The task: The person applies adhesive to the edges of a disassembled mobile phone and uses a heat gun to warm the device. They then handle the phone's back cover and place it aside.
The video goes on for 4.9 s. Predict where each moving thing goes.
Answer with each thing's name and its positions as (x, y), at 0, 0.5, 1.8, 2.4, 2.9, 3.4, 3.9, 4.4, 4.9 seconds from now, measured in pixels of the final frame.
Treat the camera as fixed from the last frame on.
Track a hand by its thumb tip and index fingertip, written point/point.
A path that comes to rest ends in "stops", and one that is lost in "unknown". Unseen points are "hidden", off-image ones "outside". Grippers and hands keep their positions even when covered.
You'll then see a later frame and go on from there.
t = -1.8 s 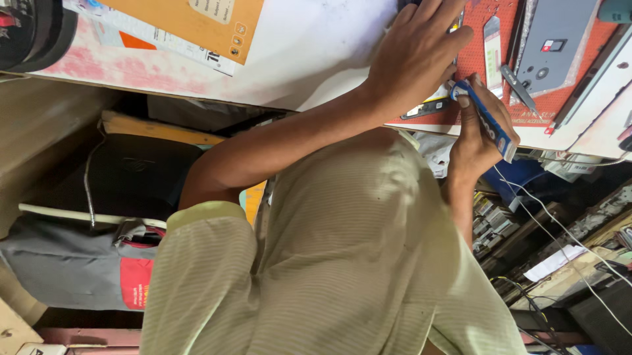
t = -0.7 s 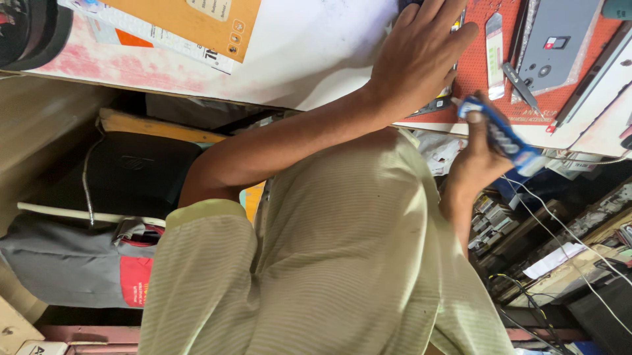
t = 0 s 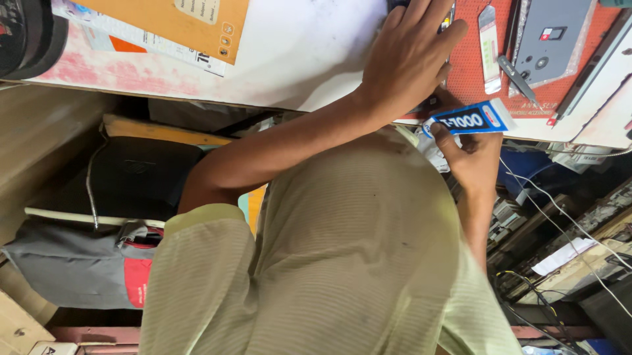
blue T-7000 glue tube: (468, 120) (470, 113) (478, 121) (482, 117) (452, 97) (447, 99) (471, 122) (487, 124) (474, 72)
left hand: (444, 66)/(452, 34) (441, 69)/(449, 39) (441, 55)/(443, 41) (362, 62)/(371, 48) (371, 106)/(393, 74) (375, 102)/(395, 71) (383, 100)/(395, 72) (394, 128)/(396, 101) (378, 72)/(389, 45)
right hand: (434, 128)/(438, 109) (436, 124)/(439, 101) (437, 130)/(442, 121) (442, 102)/(454, 90) (416, 84)/(428, 64) (413, 85)/(423, 67) (436, 106)/(445, 91) (448, 106)/(459, 94) (434, 60)/(446, 41)

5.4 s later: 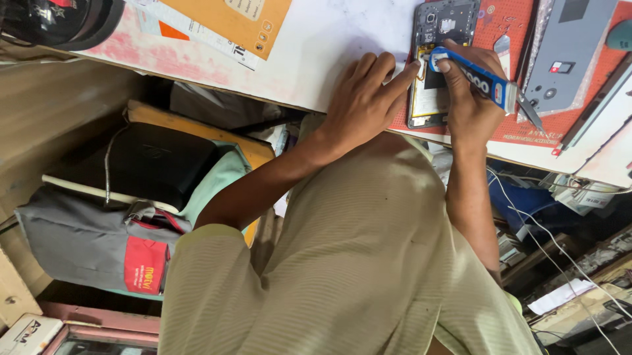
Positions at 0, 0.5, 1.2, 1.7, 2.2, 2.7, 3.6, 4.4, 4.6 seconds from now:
blue T-7000 glue tube: (474, 78) (469, 90) (552, 116) (560, 148) (618, 166) outside outside (613, 167) (616, 176)
small white glue cap: hidden hidden hidden (456, 89) (560, 128) (593, 130) (573, 128) (559, 133) (577, 163)
left hand: (404, 91)/(414, 64) (404, 89)/(415, 61) (398, 86)/(415, 67) (454, 89)/(476, 67) (548, 122)/(557, 118) (581, 125)/(589, 119) (564, 127)/(569, 119) (554, 132)/(557, 123) (571, 161)/(576, 155)
right hand: (441, 61)/(451, 48) (435, 72)/(447, 57) (516, 95)/(526, 82) (526, 135)/(529, 121) (585, 150)/(591, 120) (615, 148)/(615, 117) (596, 150)/(599, 121) (580, 151)/(581, 123) (583, 162)/(587, 133)

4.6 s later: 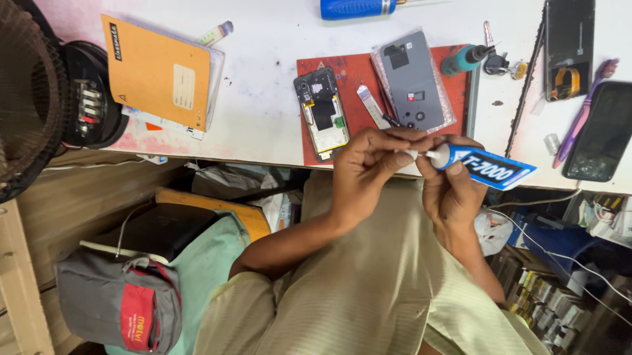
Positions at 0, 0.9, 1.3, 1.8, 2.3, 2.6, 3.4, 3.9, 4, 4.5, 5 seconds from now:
blue T-7000 glue tube: (484, 167) (499, 184) (500, 184) (499, 192) (490, 182) (470, 174) (518, 105) stops
small white glue cap: (411, 155) (423, 170) (423, 170) (427, 174) (431, 168) hidden hidden hidden hidden hidden hidden
grey pen-style electric screwdriver: (472, 97) (472, 97) (472, 97) (472, 97) (472, 97) (472, 97) (472, 97) (501, 131) (518, 137) (523, 131) (391, 87)
left hand: (406, 155)/(405, 148) (417, 172)/(415, 167) (417, 173)/(415, 168) (418, 175)/(421, 167) (420, 175)/(427, 162) (427, 194)/(450, 175) (328, 116)/(323, 109) (352, 78)/(351, 74) (354, 79)/(353, 75) (336, 90)/(332, 81) (330, 144)/(314, 143)
right hand: (455, 161)/(456, 139) (473, 182)/(473, 164) (472, 183)/(473, 163) (465, 190)/(473, 169) (450, 180)/(455, 159) (450, 181)/(444, 178) (477, 133)/(488, 118) (483, 162)/(494, 139) (492, 169)/(503, 143) (473, 159)/(496, 128) (378, 120)/(386, 76)

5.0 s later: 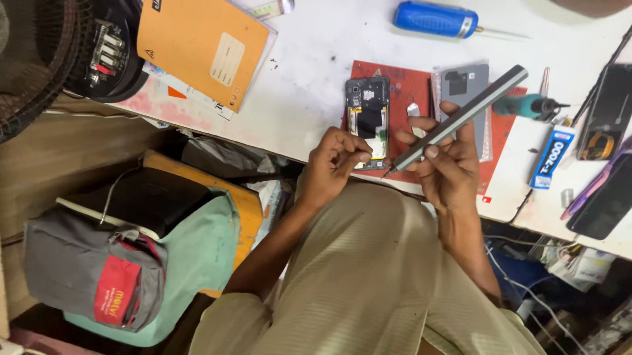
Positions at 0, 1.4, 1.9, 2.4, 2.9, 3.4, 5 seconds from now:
grey pen-style electric screwdriver: (458, 119) (471, 139) (463, 99) (440, 96) (440, 99) (436, 100) (433, 81)
left hand: (365, 154)/(350, 150) (362, 144)/(357, 144) (377, 100)/(378, 96) (364, 106)/(378, 98) (365, 107)/(378, 102) (297, 97)/(296, 88) unknown
right hand: (429, 145)/(446, 102) (416, 148)/(455, 128) (413, 103)/(454, 89) (406, 102)/(434, 86) (406, 104)/(434, 91) (410, 106)/(434, 90) (435, 84)/(460, 60)

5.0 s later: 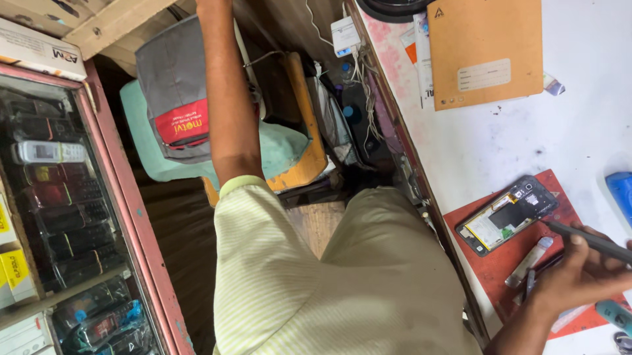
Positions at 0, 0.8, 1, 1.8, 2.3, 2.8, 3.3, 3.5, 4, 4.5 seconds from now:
grey pen-style electric screwdriver: (592, 242) outside outside outside outside outside outside outside (620, 230) (600, 207)
right hand: (573, 242)/(615, 248) (545, 337)/outside (532, 354)/outside outside outside (548, 313)/(580, 348) (548, 308)/(585, 344) (549, 301)/(590, 340) (556, 203)/(600, 219) (550, 190)/(589, 200)

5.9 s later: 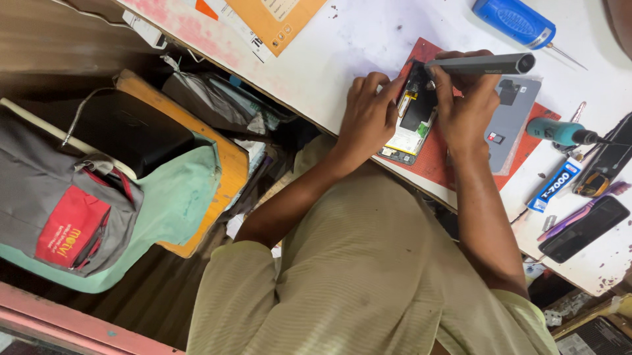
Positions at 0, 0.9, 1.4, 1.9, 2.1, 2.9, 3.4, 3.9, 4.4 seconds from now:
grey pen-style electric screwdriver: (481, 65) (560, 215) (542, 222) (540, 162) (540, 167) (534, 129) (492, 71) stops
left hand: (391, 105)/(402, 76) (452, 97)/(451, 93) (445, 88)/(449, 81) (416, 122)/(411, 121) (410, 119)/(401, 118) (425, 93)/(416, 93) (411, 60)/(424, 54) (398, 56)/(421, 44) (364, 58)/(371, 43)
right hand: (436, 66)/(465, 63) (514, 197)/(554, 202) (500, 202)/(531, 207) (476, 145)/(520, 145) (471, 145)/(514, 146) (467, 112)/(511, 113) (447, 70)/(479, 61) (446, 70)/(475, 62) (446, 69)/(470, 66)

